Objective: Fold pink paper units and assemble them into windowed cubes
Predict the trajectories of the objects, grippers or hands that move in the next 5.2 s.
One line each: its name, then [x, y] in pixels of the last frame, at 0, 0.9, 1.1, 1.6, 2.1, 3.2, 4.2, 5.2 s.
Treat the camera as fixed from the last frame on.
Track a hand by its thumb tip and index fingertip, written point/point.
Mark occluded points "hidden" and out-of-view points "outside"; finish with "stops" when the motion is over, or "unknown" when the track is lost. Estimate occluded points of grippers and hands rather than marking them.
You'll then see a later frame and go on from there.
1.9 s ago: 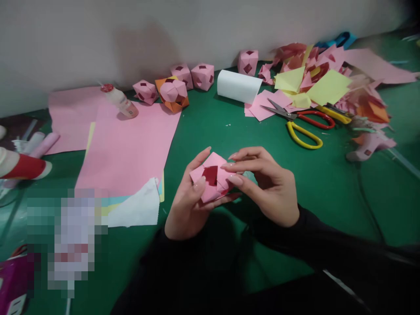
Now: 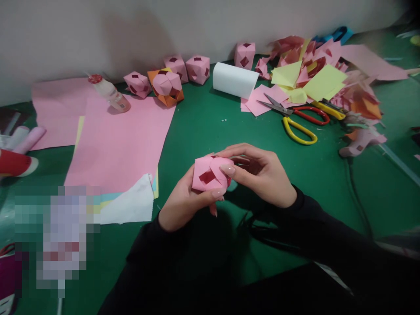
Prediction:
left hand: [227, 189]/[219, 162] [232, 195]/[216, 155] [235, 200]/[218, 155] [233, 200]/[223, 156] [230, 193]/[222, 162] [189, 192]/[204, 161] [235, 213]/[189, 143] [206, 191]/[198, 145]
right hand: [221, 171]/[218, 160] [220, 171]/[221, 163] [220, 170]/[222, 162] [220, 173]/[220, 159] [223, 171]/[214, 159] [227, 184]/[210, 144] [214, 189]/[216, 136] [210, 195]/[213, 151]

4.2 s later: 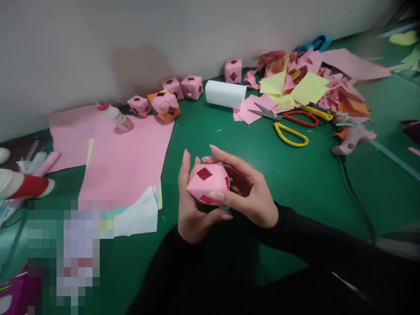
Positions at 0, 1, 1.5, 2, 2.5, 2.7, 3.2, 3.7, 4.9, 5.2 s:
pink windowed paper cube: [208, 183] [209, 185] [204, 189] [203, 187] [204, 181] [204, 180] [202, 179] [200, 179] [205, 185] [207, 184]
left hand: [232, 219]/[186, 157] [203, 200]/[195, 158] [187, 175]/[205, 164] [199, 199]/[198, 161] [194, 191]/[188, 159] [202, 190]/[196, 165] [201, 187]/[192, 163] [202, 191]/[186, 171] [208, 206]/[208, 174] [211, 207]/[209, 174]
right hand: [210, 198]/[209, 150] [208, 203]/[207, 163] [206, 206]/[205, 182] [206, 208]/[204, 183] [209, 200]/[204, 175] [210, 197]/[205, 173] [209, 198]/[204, 176] [209, 201]/[212, 160] [215, 196]/[208, 169] [226, 186]/[212, 151]

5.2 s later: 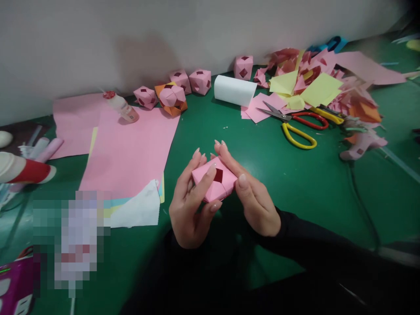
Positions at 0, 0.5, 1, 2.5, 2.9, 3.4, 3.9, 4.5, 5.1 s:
pink windowed paper cube: [215, 179] [214, 179] [213, 184] [197, 178] [194, 183] [201, 181] [202, 178] [190, 183] [196, 189]
left hand: [217, 202]/[218, 168] [220, 199]/[220, 167] [209, 192]/[186, 153] [165, 168]/[194, 163] [155, 161]/[191, 163] [183, 158]/[206, 158] [176, 157]/[205, 154] [179, 156]/[203, 168] [193, 158]/[215, 171]
right hand: [234, 182]/[221, 145] [232, 183]/[221, 146] [222, 212]/[225, 150] [193, 198]/[194, 166] [189, 214]/[193, 158] [191, 209]/[194, 162] [188, 208]/[198, 154] [194, 211]/[190, 165] [192, 220]/[187, 184]

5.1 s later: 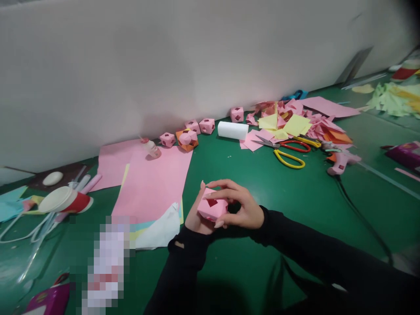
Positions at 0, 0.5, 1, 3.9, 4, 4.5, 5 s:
pink windowed paper cube: [213, 207] [212, 206] [206, 139] stops
small glue bottle with red top: [152, 149] [152, 149] [152, 149] hidden [154, 142] stops
pink paper sheet: [153, 186] [153, 186] [153, 186] [163, 193] [164, 193] [174, 192] [201, 200]
left hand: [208, 181]/[226, 191] [200, 183]/[220, 192] [197, 184]/[216, 183] [202, 214]/[198, 201] [201, 216]/[196, 202] [165, 234]/[159, 214] [159, 247]/[149, 225]
right hand: [213, 229]/[207, 199] [212, 229]/[207, 193] [206, 148]/[206, 132] unknown

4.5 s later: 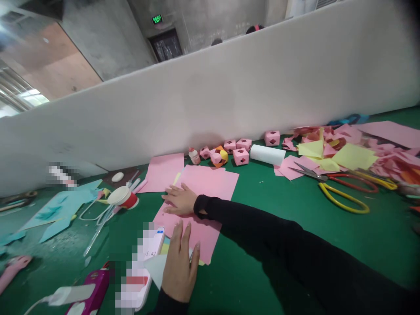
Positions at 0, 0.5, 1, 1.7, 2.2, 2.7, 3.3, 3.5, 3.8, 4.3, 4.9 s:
pink paper sheet: [203, 206] [229, 221] [277, 239] [301, 241] stops
pink paper sheet: hidden [180, 227] [180, 227] [201, 213] [198, 216] [200, 212] [292, 243] [295, 251] [302, 256] [262, 248] [267, 245]
left hand: [192, 246]/[190, 224] [185, 257]/[180, 233] [184, 246]/[179, 226] [183, 243]/[178, 225] [186, 242]/[177, 224] [185, 241]/[176, 224] [197, 252]/[202, 232] [227, 265]/[234, 242] [217, 223]/[220, 206] [215, 227]/[219, 212] [213, 209]/[205, 196]
right hand: [164, 211]/[162, 198] [189, 229]/[184, 207] [230, 255]/[215, 227] [219, 204]/[229, 180] [224, 207]/[223, 184] [229, 209]/[229, 175] [331, 246]/[326, 206] [348, 274]/[334, 232] [344, 254]/[347, 224] [308, 218]/[299, 203] [279, 212]/[280, 190]

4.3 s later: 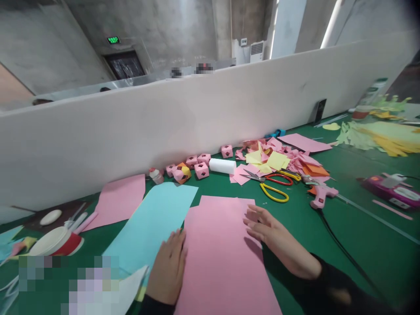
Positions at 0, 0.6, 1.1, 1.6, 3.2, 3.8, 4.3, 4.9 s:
pink paper sheet: [226, 258] [231, 254] [238, 268] [235, 264] [218, 221] [205, 237] [203, 240] [219, 243]
left hand: [181, 250]/[185, 232] [178, 232]/[170, 219] [203, 235]/[205, 221] [205, 234]/[205, 220] [194, 236]/[192, 236] [192, 232]/[199, 238] [197, 236]/[198, 230] [207, 240]/[208, 231]
right hand: [250, 218]/[247, 207] [235, 219]/[236, 198] [230, 220]/[236, 197] [236, 216]/[238, 204] [247, 191]/[247, 188] [216, 278]/[196, 267] [213, 290]/[199, 256] [218, 236]/[217, 221]

